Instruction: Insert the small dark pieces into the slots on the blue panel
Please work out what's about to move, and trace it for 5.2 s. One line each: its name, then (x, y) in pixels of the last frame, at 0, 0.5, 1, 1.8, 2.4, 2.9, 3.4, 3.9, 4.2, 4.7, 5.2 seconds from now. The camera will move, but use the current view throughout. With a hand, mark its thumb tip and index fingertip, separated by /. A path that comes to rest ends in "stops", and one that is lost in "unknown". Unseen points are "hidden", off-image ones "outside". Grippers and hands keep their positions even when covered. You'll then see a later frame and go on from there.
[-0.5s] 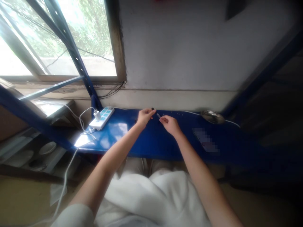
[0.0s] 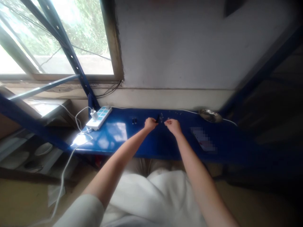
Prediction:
small black sleeve piece: (133, 120) (133, 120) (133, 120) (133, 120) (130, 118) (147, 114) (147, 115) (144, 113) (145, 113) (147, 112) (154, 116)
small silver screw: (133, 124) (133, 124) (133, 124) (132, 122) (132, 120) (150, 116) (150, 115) (151, 115) (151, 116) (151, 116) (163, 117)
left hand: (158, 125)/(157, 123) (158, 124)/(157, 123) (158, 125)/(157, 124) (133, 118)/(134, 114) (129, 117)/(130, 117) (147, 115)/(148, 113) (147, 113)/(147, 116) (145, 110)/(142, 120) (145, 109)/(145, 118) (149, 114)/(148, 114) (155, 117)/(152, 116)
right hand: (165, 123)/(165, 123) (162, 124)/(162, 125) (162, 126)/(162, 125) (154, 127)/(153, 126) (151, 125)/(151, 125) (154, 112)/(152, 121) (156, 112)/(154, 121) (153, 114)/(152, 121) (151, 118)/(150, 116) (152, 119)/(151, 117) (164, 119)/(164, 119)

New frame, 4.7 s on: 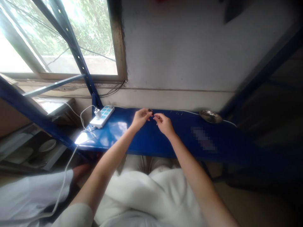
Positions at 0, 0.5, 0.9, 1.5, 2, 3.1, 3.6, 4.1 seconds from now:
small black sleeve piece: (151, 111) (157, 115) (159, 123) (159, 125) (160, 125) hidden hidden hidden
small silver screw: (154, 115) (165, 117) (164, 125) (164, 126) (164, 127) hidden hidden hidden
small black sleeve piece: (138, 119) (138, 119) (138, 119) (138, 119) (138, 119) (148, 111) (151, 115) (150, 115)
small silver screw: (138, 122) (138, 122) (138, 122) (138, 122) (138, 122) (151, 112) (154, 116) (155, 116)
left hand: (152, 113)/(151, 113) (158, 116)/(155, 115) (160, 125)/(158, 125) (160, 126)/(159, 125) (157, 125)/(155, 122) (146, 108)/(148, 111) (149, 113)/(151, 115) (149, 112)/(149, 115)
right hand: (155, 117)/(153, 116) (166, 119)/(165, 118) (165, 125)/(165, 125) (164, 127)/(164, 127) (164, 130)/(166, 128) (161, 113)/(160, 118) (157, 113)/(155, 122) (156, 116)/(156, 117)

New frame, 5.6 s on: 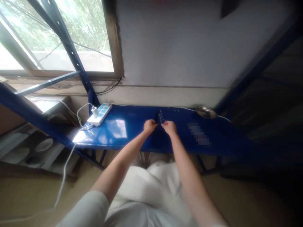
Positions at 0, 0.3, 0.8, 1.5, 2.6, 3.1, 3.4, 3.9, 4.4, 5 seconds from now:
small black sleeve piece: (157, 124) (157, 126) (157, 124) (153, 112) (151, 114) (151, 114) (149, 115) (139, 117) (132, 118) (132, 118)
small silver screw: (162, 124) (161, 127) (162, 127) (160, 120) (153, 117) (152, 115) (150, 116) (140, 118) hidden hidden
left hand: (157, 125)/(156, 123) (157, 126)/(156, 126) (157, 126)/(157, 120) (152, 113)/(151, 111) (149, 115)/(152, 110) (151, 113)/(151, 111) (152, 116)/(150, 117) (140, 117)/(139, 119) (133, 120)/(131, 121) (140, 118)/(138, 114)
right hand: (163, 125)/(163, 125) (162, 127)/(162, 127) (161, 128)/(163, 127) (160, 121)/(161, 122) (154, 119)/(154, 119) (151, 116)/(152, 118) (150, 117)/(152, 119) (156, 117)/(155, 116) (163, 117)/(162, 116) (165, 125)/(166, 124)

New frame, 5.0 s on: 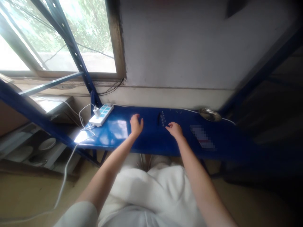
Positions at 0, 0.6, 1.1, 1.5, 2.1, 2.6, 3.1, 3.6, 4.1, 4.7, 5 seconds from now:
small black sleeve piece: (159, 122) (159, 122) (158, 122) (155, 125) (152, 119) (153, 120) (153, 120) (153, 119) (151, 117) (138, 116) (136, 118)
small silver screw: (164, 125) (163, 126) (163, 126) (162, 126) (157, 123) (154, 123) (154, 121) (153, 121) (153, 121) (138, 119) (136, 121)
left hand: (142, 120)/(140, 115) (156, 127)/(160, 121) (157, 125)/(158, 125) (155, 124)/(155, 125) (152, 119)/(151, 119) (151, 123)/(156, 116) (150, 125)/(154, 115) (152, 120)/(155, 116) (151, 119)/(152, 118) (137, 115)/(139, 115) (135, 116)/(137, 116)
right hand: (167, 127)/(168, 126) (163, 127)/(164, 126) (163, 126)/(164, 126) (163, 126)/(163, 126) (157, 124)/(157, 126) (155, 123)/(156, 124) (154, 121)/(156, 123) (154, 121)/(156, 124) (154, 122)/(155, 125) (157, 125)/(154, 123) (158, 126)/(155, 123)

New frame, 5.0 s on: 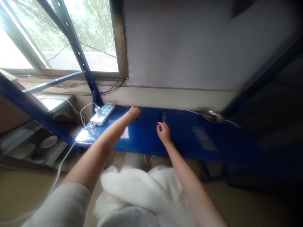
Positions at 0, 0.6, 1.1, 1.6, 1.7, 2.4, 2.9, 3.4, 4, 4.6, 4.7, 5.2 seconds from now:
small black sleeve piece: hidden hidden hidden hidden hidden (159, 119) (155, 118) (150, 116) (147, 116) (151, 117) (151, 117) (149, 115)
small silver screw: (164, 120) (164, 120) (164, 120) (164, 120) (164, 120) (164, 120) (164, 123) (160, 124) (156, 116) (157, 117) (157, 116) (151, 117)
left hand: (136, 115)/(138, 116) (136, 116)/(138, 117) (136, 116)/(138, 117) (143, 114)/(144, 113) (149, 115)/(151, 113) (157, 123)/(160, 119) (154, 120)/(154, 118) (149, 117)/(149, 115) (147, 116)/(146, 115) (152, 116)/(151, 115) (152, 116)/(151, 116) (147, 114)/(149, 114)
right hand: (159, 126)/(156, 123) (159, 127)/(157, 125) (160, 127)/(157, 125) (162, 127)/(161, 125) (164, 127)/(163, 125) (163, 129)/(163, 125) (161, 127)/(162, 124) (160, 125)/(159, 125) (161, 118)/(161, 119) (160, 117)/(159, 116) (160, 116)/(159, 116) (167, 120)/(167, 117)

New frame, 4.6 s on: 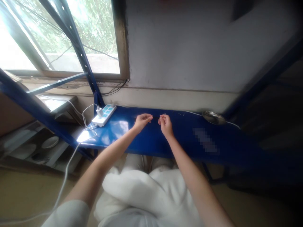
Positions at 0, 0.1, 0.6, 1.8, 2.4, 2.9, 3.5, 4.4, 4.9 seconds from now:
small black sleeve piece: (152, 118) (152, 118) (150, 116) (140, 120) stops
small silver screw: (159, 118) (159, 118) (153, 118) (141, 122) (141, 122) (141, 122) (141, 122) (141, 122) hidden
small black sleeve piece: hidden hidden hidden hidden hidden (162, 119) (162, 118) (156, 122) (151, 124)
left hand: (153, 117)/(152, 117) (154, 118)/(152, 117) (148, 116)/(150, 115) (139, 118)/(141, 118) (140, 118)/(142, 117) (148, 119)/(150, 116) (159, 124)/(163, 116) (156, 123)/(156, 122) (151, 124)/(150, 124)
right hand: (161, 118)/(161, 117) (161, 117)/(160, 117) (168, 121)/(168, 118) (167, 127)/(166, 124) (168, 127)/(166, 124) (168, 127)/(166, 124) (168, 128)/(167, 124) (163, 128)/(162, 123) (161, 125)/(161, 122)

